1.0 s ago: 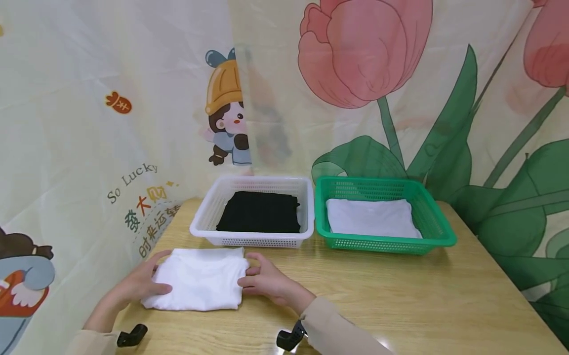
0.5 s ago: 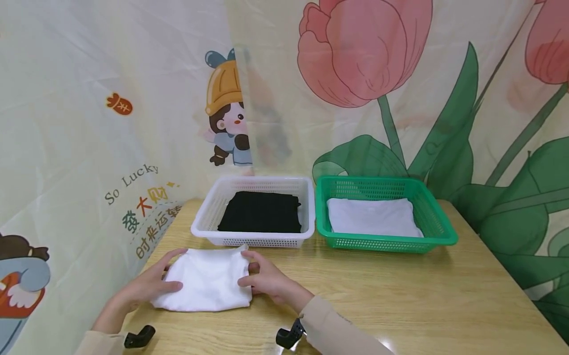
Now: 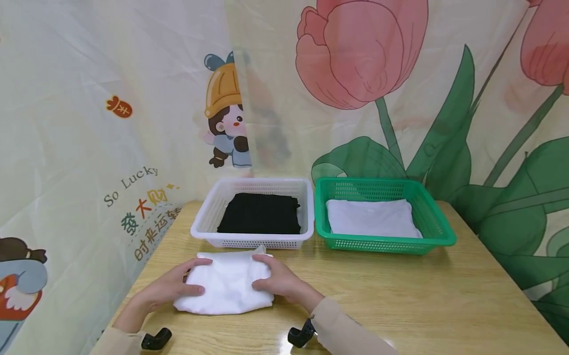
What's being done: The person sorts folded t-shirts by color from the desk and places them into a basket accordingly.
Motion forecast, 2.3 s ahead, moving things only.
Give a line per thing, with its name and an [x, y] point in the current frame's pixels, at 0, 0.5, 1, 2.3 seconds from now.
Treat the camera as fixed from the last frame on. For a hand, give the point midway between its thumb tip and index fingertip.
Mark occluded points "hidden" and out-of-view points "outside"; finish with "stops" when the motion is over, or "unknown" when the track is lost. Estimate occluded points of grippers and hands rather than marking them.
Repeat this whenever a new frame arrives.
folded white t-shirt: [228, 282] [260, 283] [303, 278] hidden
left hand: [206, 277] [236, 277] [273, 270] unknown
right hand: [249, 272] [284, 273] [330, 270] unknown

